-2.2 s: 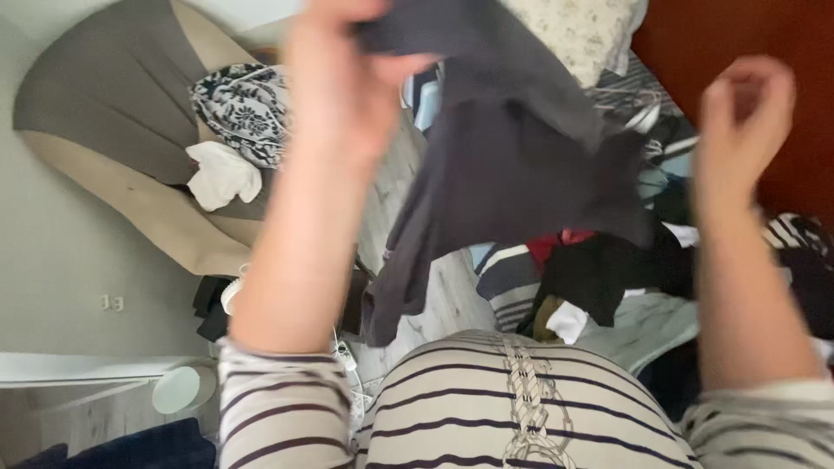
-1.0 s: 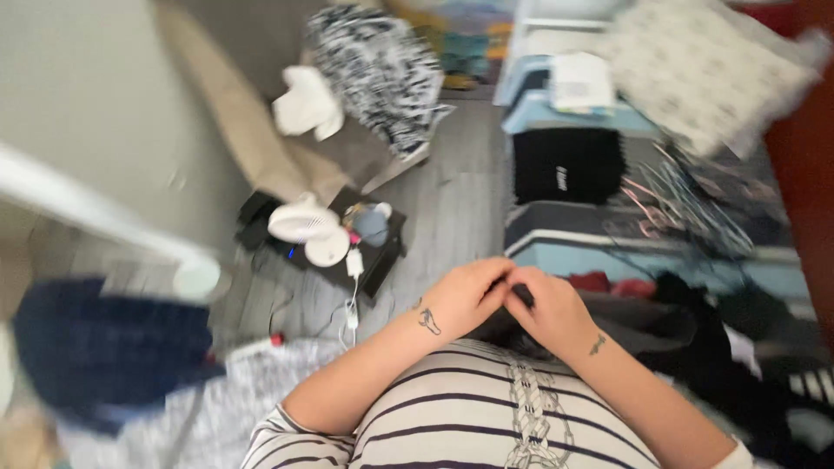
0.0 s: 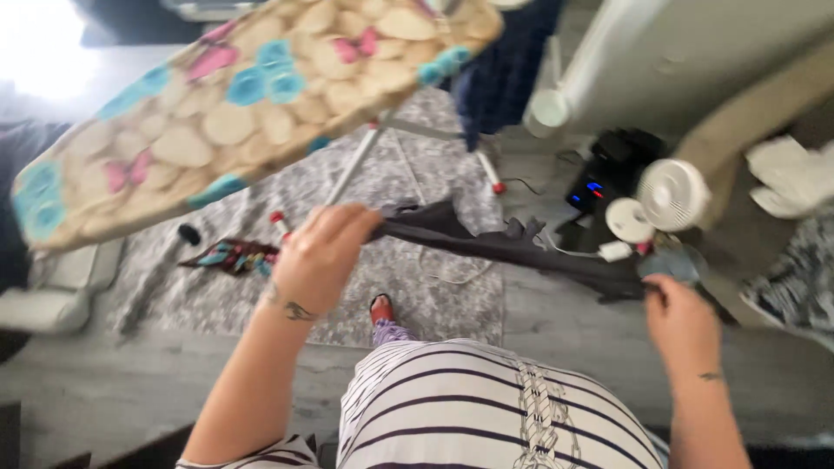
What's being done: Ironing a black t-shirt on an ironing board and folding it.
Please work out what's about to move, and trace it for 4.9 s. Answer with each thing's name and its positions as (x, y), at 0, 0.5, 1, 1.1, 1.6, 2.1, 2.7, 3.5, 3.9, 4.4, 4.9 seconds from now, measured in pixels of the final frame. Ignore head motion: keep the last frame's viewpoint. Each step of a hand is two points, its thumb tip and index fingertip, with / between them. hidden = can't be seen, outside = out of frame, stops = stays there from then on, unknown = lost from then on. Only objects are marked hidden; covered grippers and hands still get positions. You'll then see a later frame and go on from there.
black printed t-shirt: (515, 250) (334, 163) (254, 11) outside outside (247, 82) (235, 71) outside (234, 4) outside (239, 20)
left hand: (355, 246)/(376, 217) (13, 154)/(8, 142) outside outside (90, 125)/(77, 115) (190, 193)/(181, 180) (158, 179)/(154, 170) (12, 41)/(5, 44) (88, 69)/(93, 74) outside (168, 168)/(171, 148)

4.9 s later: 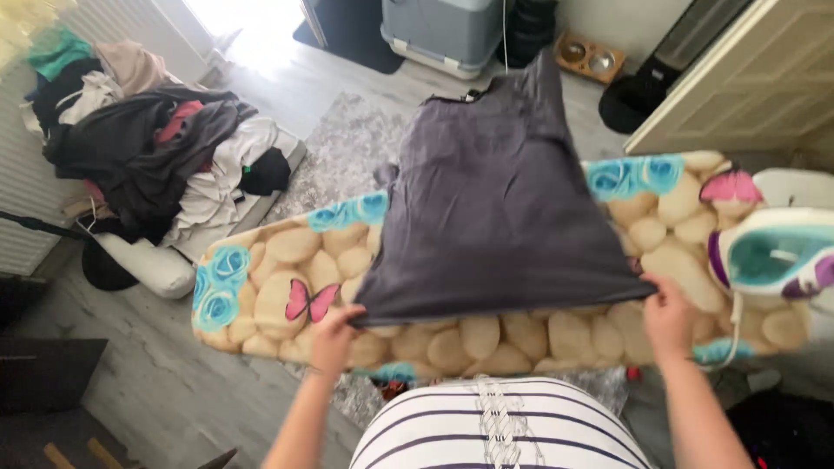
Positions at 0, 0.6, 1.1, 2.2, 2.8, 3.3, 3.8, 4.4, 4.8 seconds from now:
black printed t-shirt: (489, 208) (480, 272) (487, 273) (516, 263) (517, 263) (511, 268) (513, 262) (518, 266) (522, 270)
teal, white and purple steam iron: (779, 254) (779, 254) (779, 254) (830, 258) (790, 249) (610, 244) (646, 299) (655, 324) (652, 325)
left hand: (346, 330)/(358, 311) (359, 396)/(369, 377) (408, 378)/(406, 376) (651, 368)/(659, 328) (658, 384)/(667, 377) (504, 368)/(504, 357) (414, 339)/(400, 345) (418, 350)/(401, 344) (587, 383)/(591, 350)
right hand: (660, 294)/(650, 275) (643, 368)/(633, 348) (755, 332)/(801, 331) (756, 287)/(783, 278) (775, 276)/(802, 260) (583, 225)/(606, 215) (625, 298)/(635, 275) (619, 320)/(635, 300) (616, 322)/(633, 298)

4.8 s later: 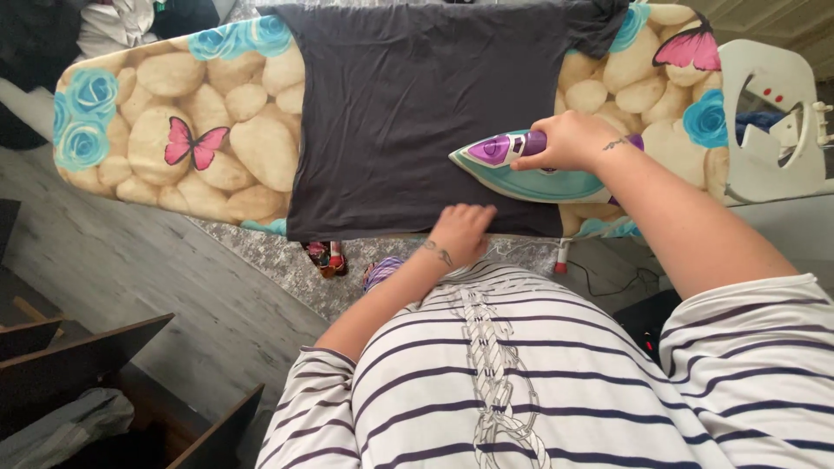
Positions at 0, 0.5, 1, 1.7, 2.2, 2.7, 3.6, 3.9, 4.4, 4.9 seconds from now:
black printed t-shirt: (427, 111) (427, 111) (427, 111) (427, 111) (436, 111) (430, 99) (446, 109) (442, 105) (434, 99) (432, 122)
teal, white and purple steam iron: (541, 165) (545, 167) (556, 158) (537, 183) (510, 207) (391, 204) (421, 188) (399, 163) (357, 157) (428, 66)
left hand: (481, 239)/(489, 206) (479, 260)/(495, 233) (475, 259)/(495, 234) (471, 258)/(482, 240) (314, 201)/(278, 195) (286, 195)/(283, 210) (330, 117)/(311, 105) (321, 102)/(311, 102) (311, 103)/(303, 104) (315, 111)/(305, 114)
right hand: (512, 169)/(539, 149) (540, 135)/(545, 157) (554, 109)/(557, 137) (529, 151)/(537, 177) (493, 183)/(497, 204) (364, 188)/(379, 200) (414, 167)/(421, 185) (391, 141)/(401, 165) (326, 161)/(357, 181) (422, 22)/(426, 59)

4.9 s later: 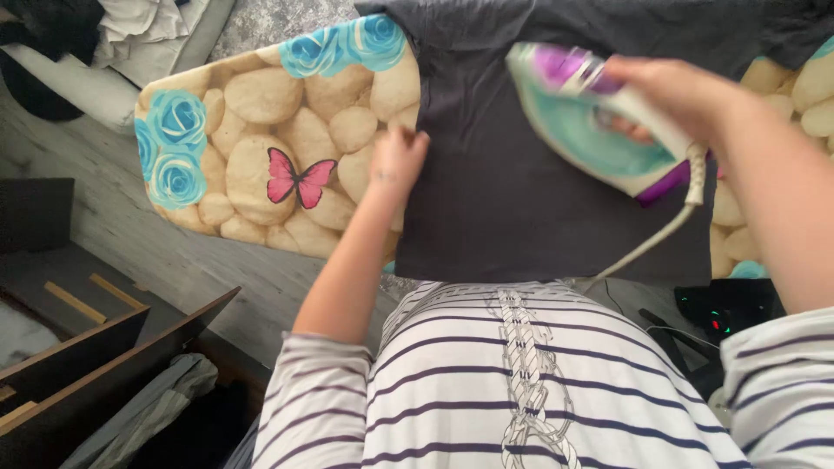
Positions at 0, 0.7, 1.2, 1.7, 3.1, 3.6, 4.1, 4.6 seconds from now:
black printed t-shirt: (560, 150) (563, 146) (559, 158) (556, 139) (557, 108) (559, 127) (541, 141) (538, 141)
teal, white and purple steam iron: (602, 120) (574, 268) (767, 295) (657, 206) (462, 170) (488, 250) (643, 294) outside
left hand: (427, 140)/(411, 139) (397, 246)/(394, 243) (389, 251)/(388, 248) (404, 144)/(391, 136) (399, 199)/(398, 204) (390, 256)/(386, 254) (386, 254)/(380, 251) (386, 252)/(373, 253)
right hand: (606, 68)/(598, 110) (571, 257)/(566, 262) (829, 266)/(786, 289) (673, 166)/(668, 205) (437, 141)/(450, 171) (461, 239)/(483, 257) (661, 306)/(658, 269) outside

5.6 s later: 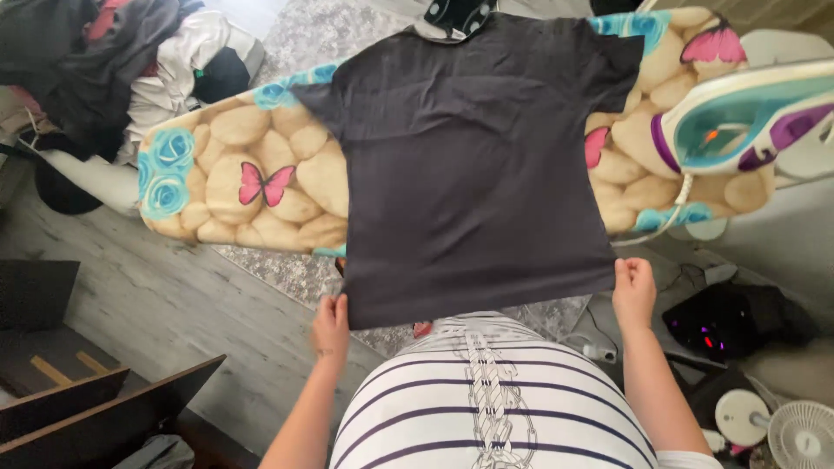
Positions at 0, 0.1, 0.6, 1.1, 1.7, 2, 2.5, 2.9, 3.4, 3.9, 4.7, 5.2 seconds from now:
black printed t-shirt: (469, 163) (470, 171) (466, 150) (469, 148) (460, 124) (449, 154) (423, 145) (442, 139) (434, 137) (427, 138) (402, 89) (439, 111)
teal, white and purple steam iron: (743, 128) (743, 128) (744, 121) (617, 186) (404, 137) (360, 107) (366, 110) (410, 123) (337, 107) (299, 113) (245, 136) (478, 176)
left hand: (343, 294)/(339, 303) (349, 308)/(345, 316) (341, 206)/(327, 201) (331, 118)/(303, 105) (303, 123)/(297, 127) (316, 137)/(285, 130) (287, 149)/(280, 150) (313, 118)/(311, 122) (292, 115)/(292, 129) (323, 185)/(322, 195) (188, 189)/(198, 195) (391, 89)/(376, 72)
right hand: (619, 258)/(624, 263) (615, 273)/(621, 278) (707, 168)/(752, 151) (631, 209)/(640, 193) (402, 144)/(420, 140) (355, 118)/(375, 114) (365, 127)/(385, 120) (411, 107)/(423, 129) (333, 93)/(347, 117) (288, 102)/(306, 124) (225, 120)/(257, 148) (477, 176)/(482, 190)

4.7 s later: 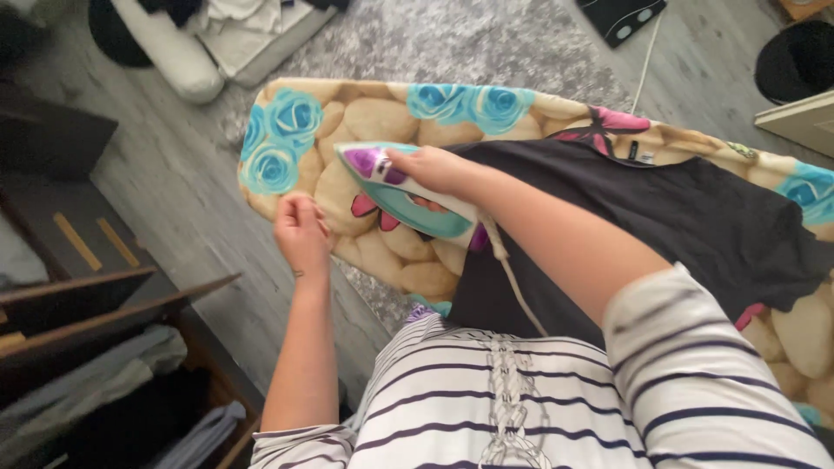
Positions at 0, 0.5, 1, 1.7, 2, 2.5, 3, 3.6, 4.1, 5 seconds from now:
black printed t-shirt: (619, 228) (627, 241) (644, 243) (615, 252) (624, 261) (623, 276) (640, 271) (619, 242) (593, 255) (600, 259)
teal, white and purple steam iron: (410, 191) (639, 344) (624, 267) (660, 359) (730, 435) (720, 386) (779, 279) (711, 326) (733, 287) (674, 365)
left hand: (310, 196)/(316, 202) (569, 165)/(561, 137) (591, 113)/(576, 112) (579, 116)/(561, 114) (623, 113)/(613, 100) (781, 226)/(788, 215) outside (590, 159)/(591, 129) (584, 120)/(571, 118) (581, 118)/(565, 116)
right hand: (393, 160)/(408, 193) (634, 330)/(625, 335) (633, 242)/(617, 264) (660, 344)/(639, 354) (742, 415)/(714, 423) (709, 378)/(683, 374) (800, 231)/(764, 251) (698, 305)/(684, 323) (748, 251)/(716, 268) (641, 369)/(656, 346)

